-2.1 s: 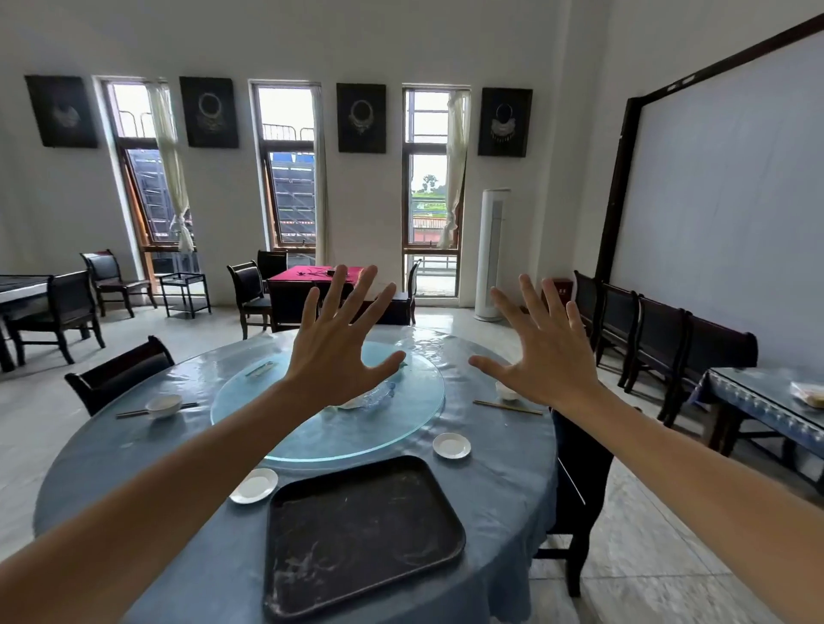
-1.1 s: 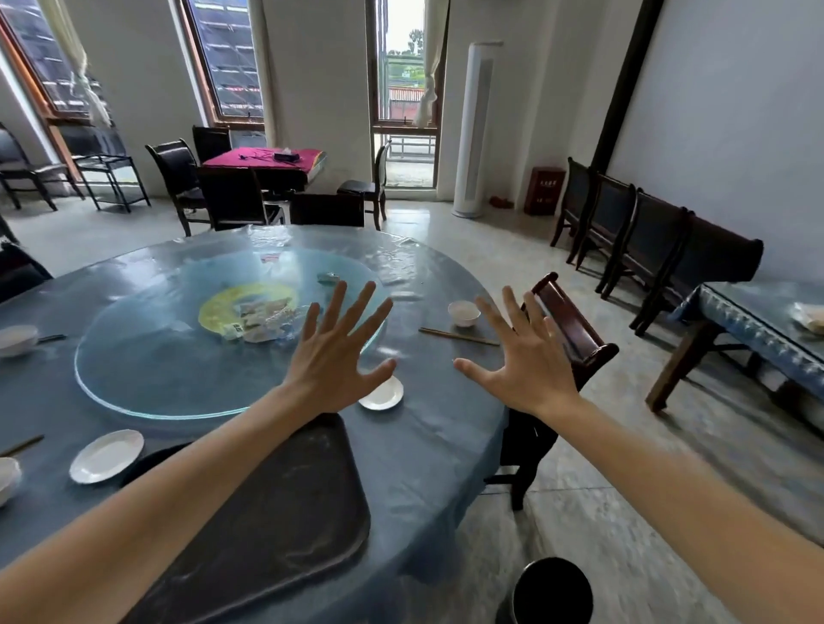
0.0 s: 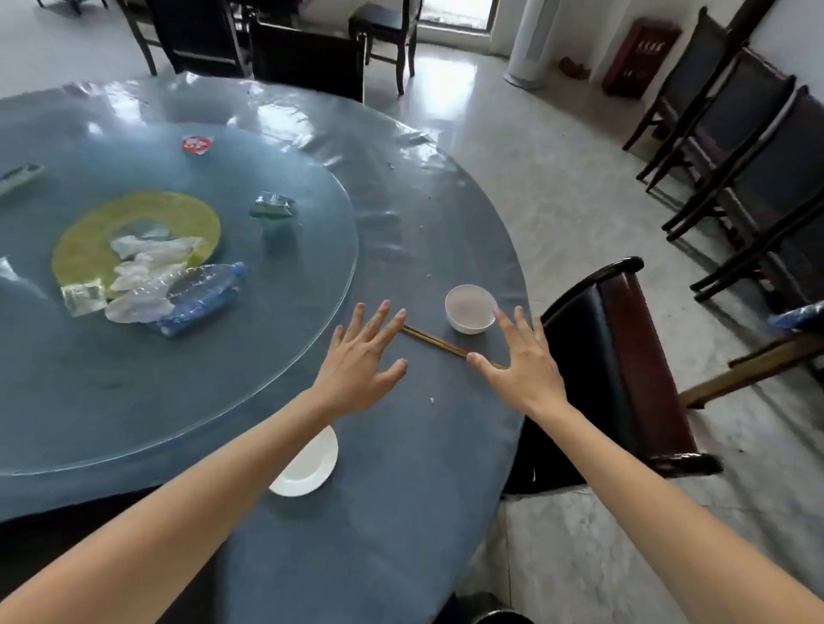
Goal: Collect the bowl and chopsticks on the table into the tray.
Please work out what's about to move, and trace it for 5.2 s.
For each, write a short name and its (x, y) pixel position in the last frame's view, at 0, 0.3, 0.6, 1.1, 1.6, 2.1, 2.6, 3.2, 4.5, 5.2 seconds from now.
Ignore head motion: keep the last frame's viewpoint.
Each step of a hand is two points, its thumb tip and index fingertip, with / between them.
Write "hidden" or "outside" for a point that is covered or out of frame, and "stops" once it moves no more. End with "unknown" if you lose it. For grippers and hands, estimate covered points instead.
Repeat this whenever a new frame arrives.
small white bowl: (470, 309) (470, 309) (470, 309) (469, 310) (478, 307) (458, 349) (383, 501) outside hidden hidden
pair of wooden chopsticks: (444, 345) (444, 345) (444, 345) (454, 354) (443, 355) (408, 426) outside outside hidden hidden
left hand: (404, 360)/(402, 309) (421, 326)/(416, 330) (438, 332)/(436, 340) (449, 334)/(441, 343) (429, 335)/(439, 337) (397, 388)/(411, 389) outside/(313, 605) outside unknown
right hand: (471, 354)/(499, 307) (492, 313)/(509, 302) (496, 308)/(503, 303) (492, 313)/(490, 306) (501, 308)/(497, 298) (486, 351)/(476, 337) (419, 513)/(411, 480) outside unknown

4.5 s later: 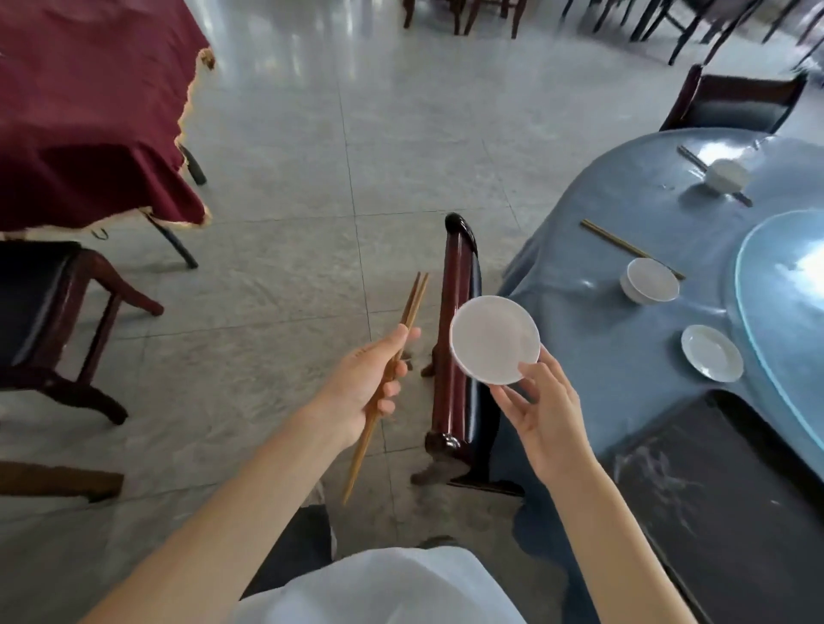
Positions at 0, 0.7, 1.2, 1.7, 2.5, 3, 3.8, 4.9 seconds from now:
small white bowl: (494, 340) (508, 236) (583, 206) (668, 237) (661, 275) (662, 276) (663, 269) (689, 166)
small white bowl: (650, 282) (650, 282) (650, 282) (650, 282) (650, 282) (652, 282) (652, 276) (680, 176)
pair of wooden chopsticks: (385, 386) (389, 205) (510, 161) (619, 192) (642, 243) (634, 244) (644, 237) (652, 129)
pair of wooden chopsticks: (632, 250) (632, 250) (632, 250) (632, 250) (645, 255) (632, 255) (640, 247) (649, 140)
left hand: (409, 329)/(424, 337) (415, 187)/(428, 201) (543, 154)/(548, 168) (636, 200)/(620, 202) (657, 245)/(644, 245) (644, 248)/(645, 246) (642, 237)/(641, 237) (668, 128)/(671, 135)
right hand: (515, 362)/(520, 335) (517, 253)/(529, 247) (585, 226)/(597, 222) (653, 257)/(660, 259) (639, 285)/(653, 287) (646, 282)/(653, 293) (642, 270)/(649, 285) (675, 175)/(685, 182)

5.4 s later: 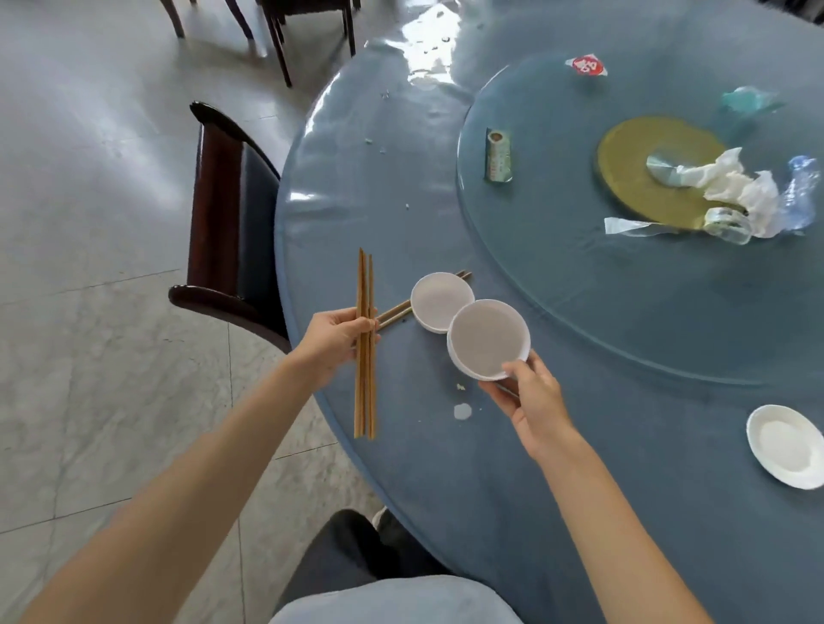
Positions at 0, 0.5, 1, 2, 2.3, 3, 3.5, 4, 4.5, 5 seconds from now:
small white bowl: (488, 338) (459, 284) (448, 293) (456, 296) (456, 298) (467, 336) (519, 445) outside outside outside
pair of wooden chopsticks: (364, 345) (373, 295) (394, 301) (429, 283) (432, 283) (397, 305) (441, 386) outside outside outside
pair of wooden chopsticks: (371, 346) (376, 296) hidden hidden hidden hidden hidden hidden hidden hidden
pair of wooden chopsticks: (408, 306) (408, 306) (408, 306) (441, 285) (438, 286) hidden hidden hidden hidden hidden
left hand: (373, 325)/(378, 318) (382, 285)/(379, 293) (403, 293)/(396, 299) (421, 302)/(412, 289) (413, 306)/(409, 292) (431, 284)/(427, 291) (488, 364)/(493, 379) outside outside outside
right hand: (506, 368)/(505, 345) (474, 317)/(481, 298) (458, 317)/(474, 305) (462, 316)/(471, 313) (458, 322)/(471, 311) (466, 362)/(481, 355) (501, 479)/(521, 467) outside outside outside

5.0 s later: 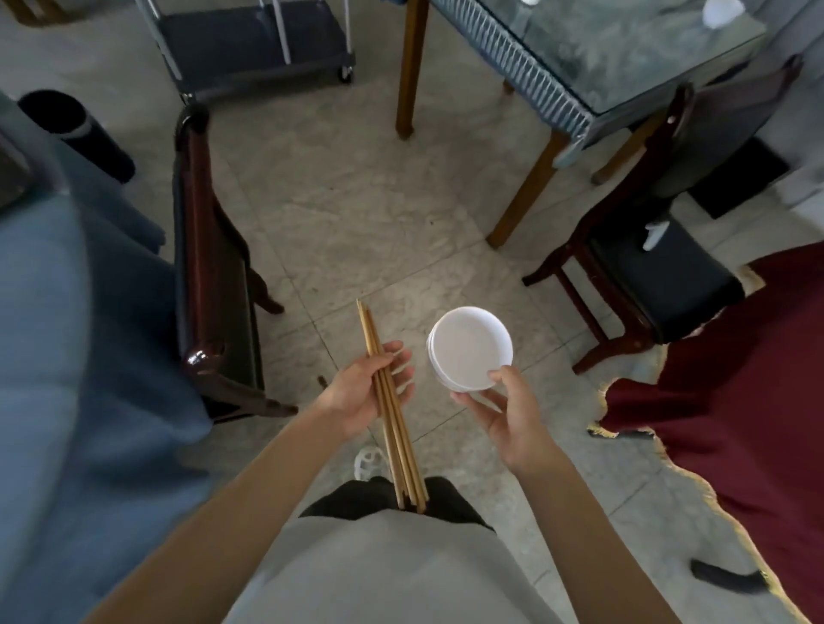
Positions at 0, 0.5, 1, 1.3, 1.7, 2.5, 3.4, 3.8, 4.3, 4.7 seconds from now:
small white bowl: (470, 347) (433, 163) (344, 35) outside outside outside outside stops
pair of wooden chopsticks: (390, 405) (376, 205) (311, 78) (222, 29) (88, 22) outside outside outside outside outside
left hand: (396, 356)/(404, 349) (368, 171)/(370, 162) (287, 50)/(287, 46) (193, 6)/(190, 2) (39, 5)/(33, 5) outside outside outside outside outside
right hand: (485, 377)/(483, 362) (453, 178)/(448, 172) (369, 52)/(362, 52) (270, 5)/(263, 14) outside outside outside outside outside outside

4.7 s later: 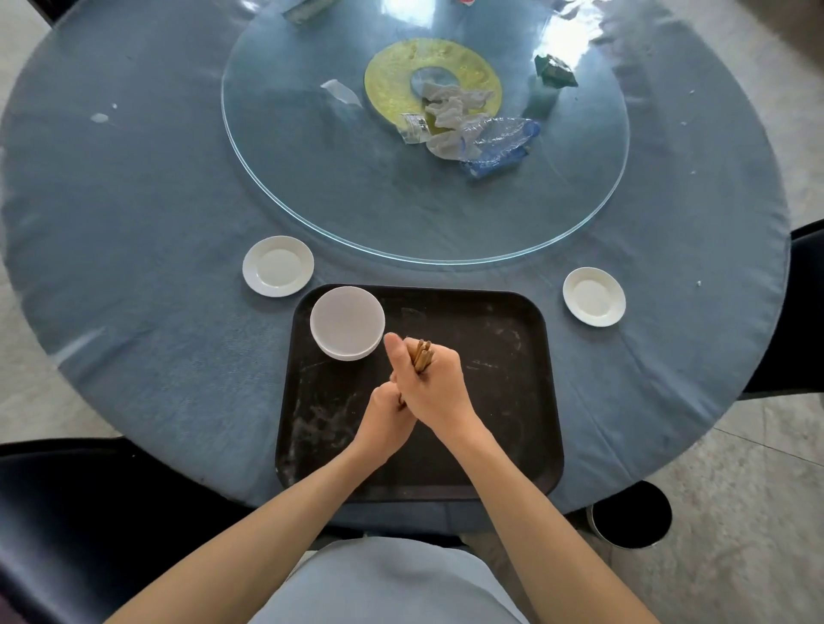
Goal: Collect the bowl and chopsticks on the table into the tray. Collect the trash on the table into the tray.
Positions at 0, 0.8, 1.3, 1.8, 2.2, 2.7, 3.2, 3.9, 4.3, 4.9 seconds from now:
pair of wooden chopsticks: (418, 360) (409, 400) (399, 394) (398, 400) stops
small white saucer: (278, 266) (278, 266) (278, 266) (278, 266) (278, 266) (278, 266) (276, 266) (440, 201) (598, 262) (599, 290)
left hand: (425, 385)/(437, 390) (417, 414)/(413, 400) (394, 402)/(387, 378) (390, 407)/(377, 384) (380, 391)/(365, 364) (236, 290)/(221, 278) (247, 284)/(247, 267) (404, 212)/(407, 186) (570, 271)/(571, 248) (578, 291)/(591, 276)
right hand: (387, 338)/(401, 380) (403, 366)/(407, 373) (402, 378)/(409, 365) (407, 406)/(412, 386) (416, 377)/(420, 358) (345, 243)/(340, 233) (309, 257)/(303, 250) (478, 213)/(478, 193) (633, 279)/(628, 263) (628, 308)/(623, 294)

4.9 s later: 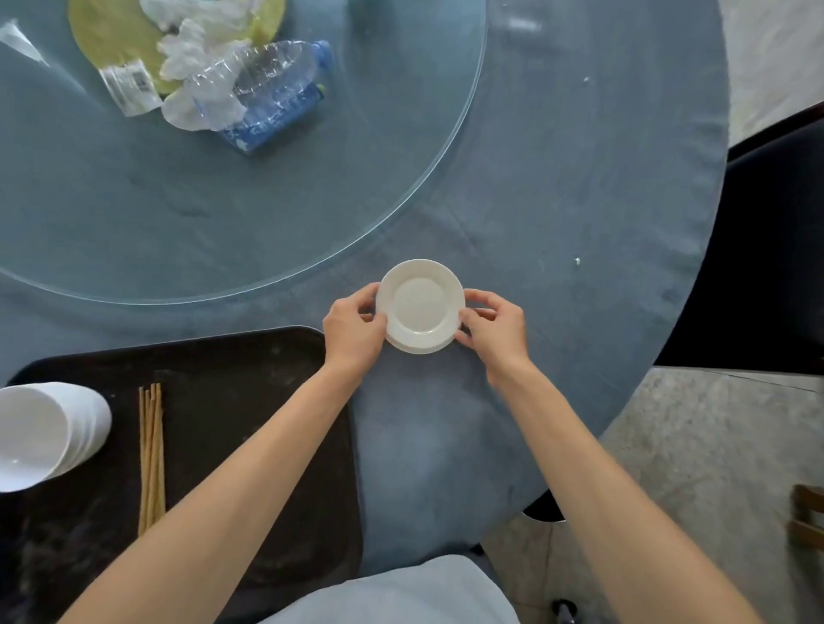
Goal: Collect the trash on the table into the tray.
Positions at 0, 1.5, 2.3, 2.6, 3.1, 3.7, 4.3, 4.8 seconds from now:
small white saucer: (420, 304) (71, 555) (72, 536) stops
crumpled white tissues: (202, 58) (202, 58) (202, 58) (202, 58) (202, 58) (196, 61) (117, 55) (175, 295)
small clear plastic wrapper: (22, 42) (22, 42) (22, 42) (22, 42) (22, 42) (35, 36) (37, 103) (49, 293)
left hand: (381, 315)/(397, 291) (34, 604)/(14, 581) outside outside (59, 58)/outside (72, 54)/(74, 39) (4, 112)/(22, 98) (56, 289)/(41, 277)
right hand: (465, 321)/(460, 299) (106, 529)/(97, 509) (82, 486)/(94, 472) (155, 325)/(166, 313) (158, 45)/outside (170, 63)/(179, 30) (97, 11)/outside (172, 253)/(170, 239)

